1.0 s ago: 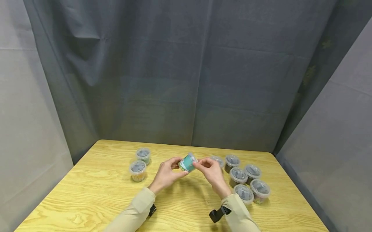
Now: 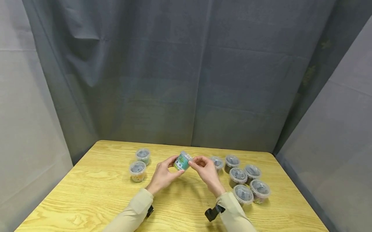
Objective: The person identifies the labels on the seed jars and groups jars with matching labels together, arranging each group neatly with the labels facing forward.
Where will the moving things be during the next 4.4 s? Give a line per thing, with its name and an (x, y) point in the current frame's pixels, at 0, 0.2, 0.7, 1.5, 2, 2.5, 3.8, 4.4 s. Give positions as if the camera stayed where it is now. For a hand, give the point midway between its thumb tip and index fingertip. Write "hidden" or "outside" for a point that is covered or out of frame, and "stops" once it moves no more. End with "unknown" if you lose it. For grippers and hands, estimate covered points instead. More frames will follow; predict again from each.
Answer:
seed jar with teal label: (183, 161) (182, 160) (177, 165) (165, 162) (162, 159) stops
left hand: (188, 162) (186, 161) (179, 160) (170, 162) (167, 160) (169, 159) (185, 156) (207, 161)
right hand: (196, 161) (193, 159) (186, 164) (173, 161) (171, 158) (172, 157) (195, 153) (222, 155)

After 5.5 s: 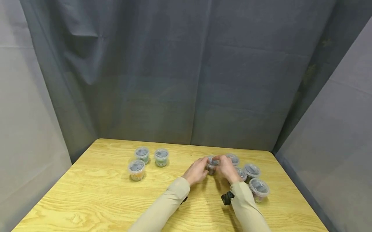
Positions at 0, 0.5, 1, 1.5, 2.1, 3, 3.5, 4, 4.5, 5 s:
seed jar with purple label: (212, 165) (206, 166) (198, 167) (191, 162) (189, 161) (186, 159) (184, 163) (183, 163) (180, 161) (178, 160)
left hand: (214, 165) (209, 167) (201, 165) (195, 158) (191, 159) (190, 160) (188, 164) (186, 163) (184, 162) (183, 161)
right hand: (219, 162) (212, 168) (205, 167) (200, 161) (201, 159) (197, 157) (196, 159) (195, 160) (192, 158) (191, 157)

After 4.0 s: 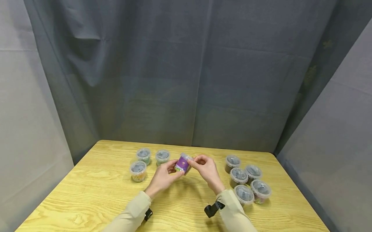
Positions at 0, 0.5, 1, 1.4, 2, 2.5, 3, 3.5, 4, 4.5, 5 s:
seed jar with purple label: (184, 164) (181, 162) (180, 161) (179, 160) (178, 163) (172, 167) (165, 173) (153, 181) (140, 187) (133, 189) (132, 189)
left hand: (187, 164) (185, 163) (184, 162) (183, 161) (180, 161) (174, 159) (166, 167) (153, 180) (141, 187) (133, 190) (131, 190)
right hand: (196, 161) (193, 159) (193, 158) (192, 158) (189, 160) (183, 164) (175, 170) (163, 179) (152, 185) (144, 187) (143, 188)

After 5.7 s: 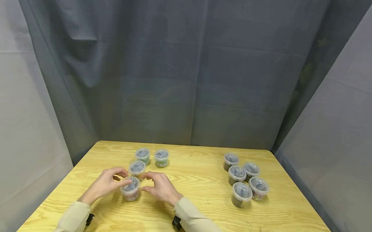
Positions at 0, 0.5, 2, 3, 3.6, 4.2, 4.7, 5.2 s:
seed jar with orange label: (241, 195) (241, 195) (241, 195) (241, 195) (241, 194) (235, 192) (216, 177) (206, 173)
left hand: (138, 177) (146, 173) (188, 172) (227, 187) (242, 192) (236, 192) (217, 177) (209, 172)
right hand: (148, 181) (171, 177) (227, 169) (247, 179) (244, 181) (237, 178) (223, 169) (215, 172)

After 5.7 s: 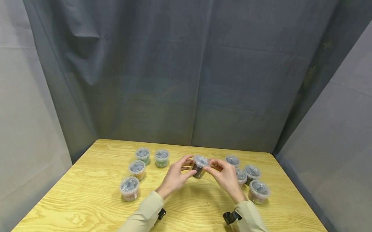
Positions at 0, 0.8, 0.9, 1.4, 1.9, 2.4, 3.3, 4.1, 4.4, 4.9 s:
seed jar with orange label: (199, 166) (194, 164) (192, 163) (192, 164) (191, 166) (187, 165) (187, 163) (185, 162) stops
left hand: (200, 161) (196, 164) (196, 164) (196, 165) (194, 167) (190, 167) (190, 166) (189, 164) stops
right hand: (211, 166) (206, 161) (205, 161) (203, 163) (203, 166) (199, 164) (199, 162) (197, 159) stops

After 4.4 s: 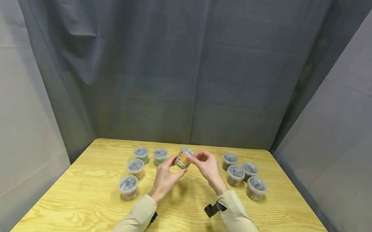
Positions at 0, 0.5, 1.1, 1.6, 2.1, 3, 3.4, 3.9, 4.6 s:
seed jar with orange label: (184, 158) (182, 159) (180, 162) (175, 165) (168, 169) (159, 171) (159, 171) (160, 170) hidden
left hand: (188, 161) (187, 161) (182, 161) (177, 160) (171, 163) (164, 168) (164, 170) (164, 168) (176, 162)
right hand: (196, 156) (194, 155) (189, 161) (184, 165) (178, 169) (170, 172) (169, 172) (169, 171) (189, 162)

